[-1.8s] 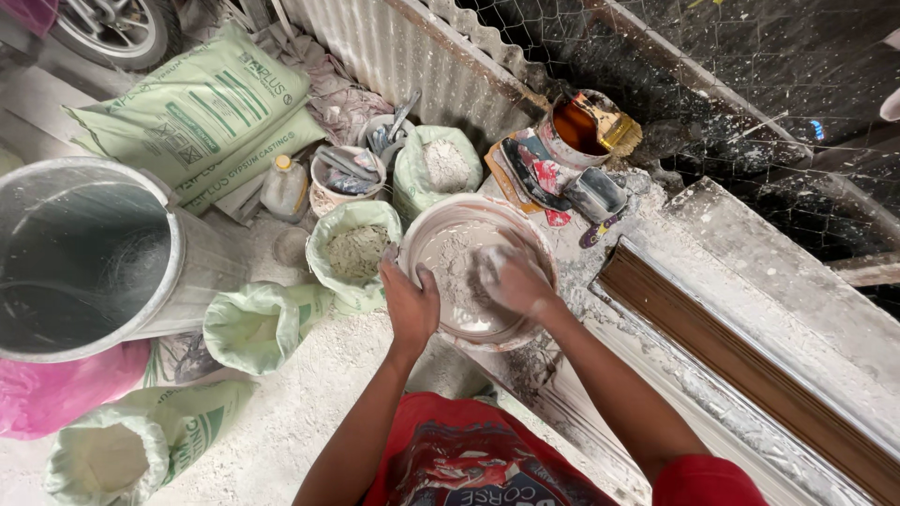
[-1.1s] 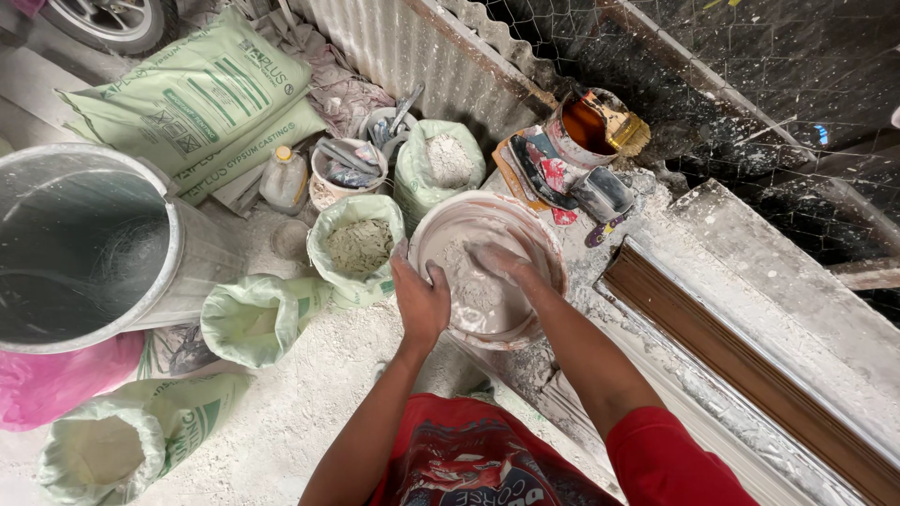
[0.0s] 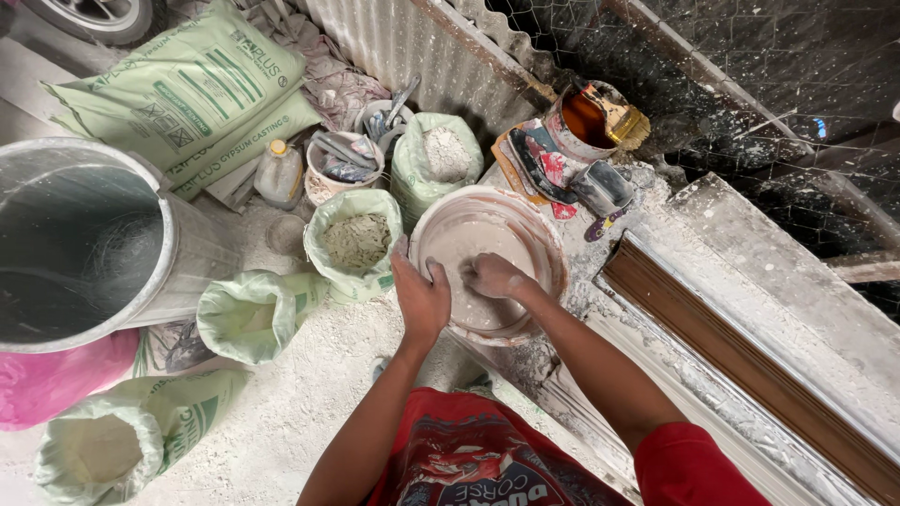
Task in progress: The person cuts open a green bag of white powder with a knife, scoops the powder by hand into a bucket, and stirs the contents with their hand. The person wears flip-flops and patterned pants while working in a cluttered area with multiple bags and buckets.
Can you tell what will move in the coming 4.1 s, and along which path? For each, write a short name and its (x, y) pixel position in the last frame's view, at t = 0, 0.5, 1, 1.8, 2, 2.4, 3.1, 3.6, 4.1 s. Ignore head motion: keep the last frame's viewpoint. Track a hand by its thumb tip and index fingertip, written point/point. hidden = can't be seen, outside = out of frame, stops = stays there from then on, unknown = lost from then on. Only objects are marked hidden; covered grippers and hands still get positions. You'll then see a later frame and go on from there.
handful of white powder: hidden hidden hidden hidden hidden hidden (122, 463) (239, 420) (455, 259)
left hand: (431, 262)/(402, 237) (434, 262)/(405, 239) (430, 264)/(400, 242) outside outside (81, 499)/outside outside (214, 432)/(227, 399) (362, 283)/(390, 258)
right hand: (459, 274)/(462, 276) (492, 250)/(501, 257) (524, 214)/(521, 228) (221, 431)/(214, 446) (122, 454)/(120, 467) (132, 422)/(153, 422) (107, 464)/(108, 460) (214, 424)/(210, 414) (435, 268)/(443, 261)

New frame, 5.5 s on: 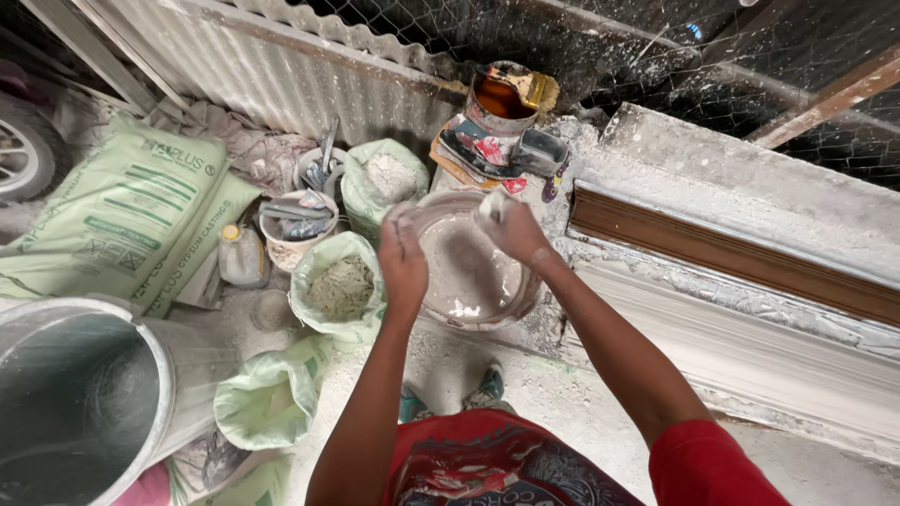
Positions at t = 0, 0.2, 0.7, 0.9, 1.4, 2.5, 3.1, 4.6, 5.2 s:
left hand: (404, 223)/(410, 208) (392, 233)/(382, 221) (391, 240)/(370, 229) (389, 239)/(367, 230) (387, 241)/(366, 231) (385, 240)/(362, 231) (384, 242)/(362, 233) (396, 242)/(375, 232) (399, 240)/(378, 229)
right hand: (477, 219)/(486, 221) (473, 221)/(484, 230) (467, 236)/(482, 245) (485, 230)/(484, 241) (479, 254)/(467, 239) (485, 258)/(485, 258) (482, 256)/(484, 242) (440, 237)/(448, 246) (445, 245)/(447, 249)

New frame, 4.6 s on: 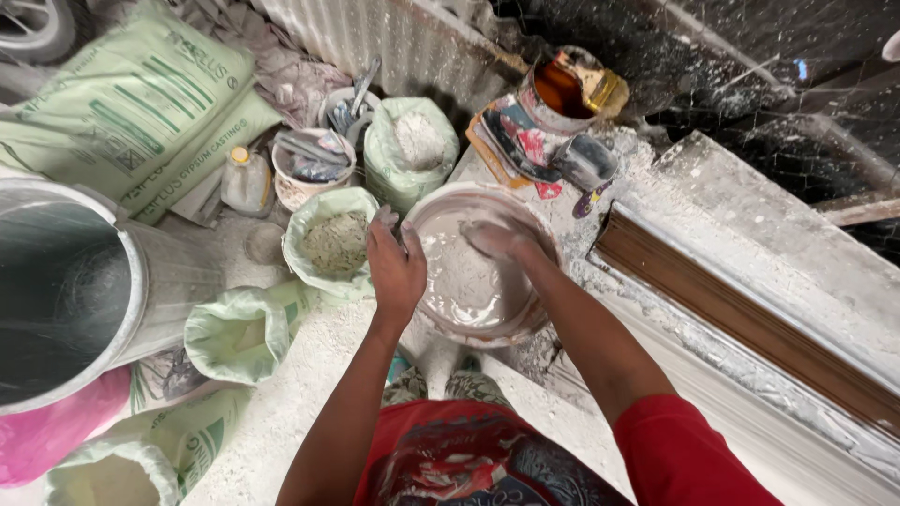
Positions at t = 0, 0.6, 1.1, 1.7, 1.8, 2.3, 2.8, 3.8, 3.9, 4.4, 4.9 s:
right hand: (455, 225)/(461, 235) (459, 235)/(459, 238) (450, 249)/(456, 252) (449, 260)/(462, 274) (441, 276)/(448, 265) (440, 273)/(455, 253) (438, 260)/(453, 246) (441, 257)/(442, 253) (441, 256)/(442, 246) (460, 252)/(467, 232) (490, 236)/(490, 220)

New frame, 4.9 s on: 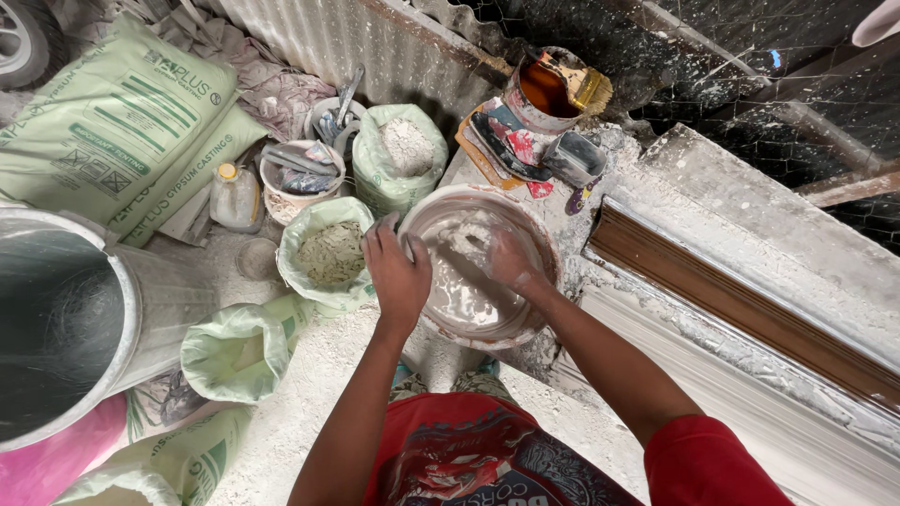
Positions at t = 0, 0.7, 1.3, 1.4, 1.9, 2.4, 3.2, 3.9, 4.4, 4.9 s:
left hand: (412, 238)/(395, 217) (407, 239)/(388, 218) (406, 235)/(385, 216) (406, 235)/(385, 216) (406, 235)/(385, 217) (400, 234)/(378, 217) (375, 232)/(353, 220) (377, 241)/(350, 237) (385, 245)/(356, 236) (388, 244)/(358, 235)
right hand: (481, 240)/(480, 223) (484, 226)/(479, 209) (423, 265)/(438, 253) (428, 261)/(437, 253) (473, 262)/(475, 262) (454, 281)/(455, 278) (422, 283)/(420, 274) (416, 278)/(422, 267) (442, 272)/(447, 261) (456, 287)/(461, 276)

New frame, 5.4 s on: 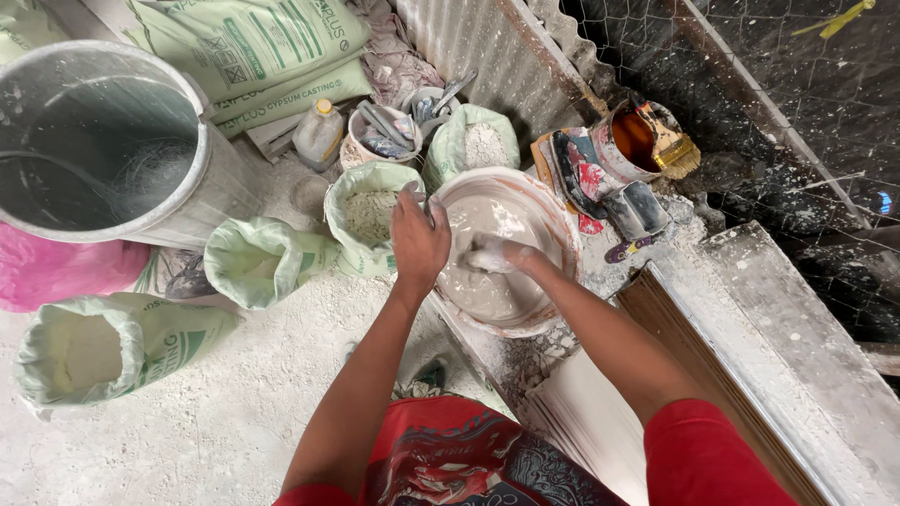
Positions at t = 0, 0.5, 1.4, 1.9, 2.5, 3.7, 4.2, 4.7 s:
right hand: (466, 264)/(471, 259) (471, 282)/(478, 272) (466, 275)/(475, 268) (485, 288)/(490, 284) (466, 278)/(471, 275) (480, 275)/(482, 274) (462, 280)/(465, 278) (499, 289)/(500, 290)

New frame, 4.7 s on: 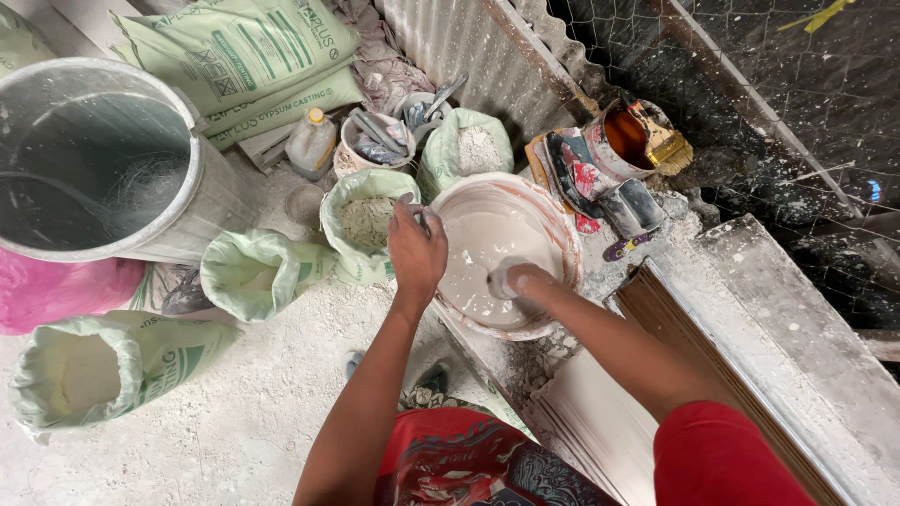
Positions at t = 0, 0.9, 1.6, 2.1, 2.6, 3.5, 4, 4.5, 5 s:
left hand: (429, 213)/(410, 196) (429, 214)/(409, 195) (428, 214)/(411, 196) (428, 216)/(410, 197) (431, 214)/(412, 197) (435, 220)/(414, 200) (435, 220)/(419, 203) (448, 223)/(436, 208) (449, 227)/(442, 211)
right hand: (501, 290)/(502, 291) (482, 289)/(485, 288) (475, 291)/(478, 290) (504, 288)/(506, 290) (476, 290)/(475, 291) (518, 280)/(519, 282) (467, 289)/(471, 291) (496, 279)/(499, 283) (478, 306)/(478, 309)

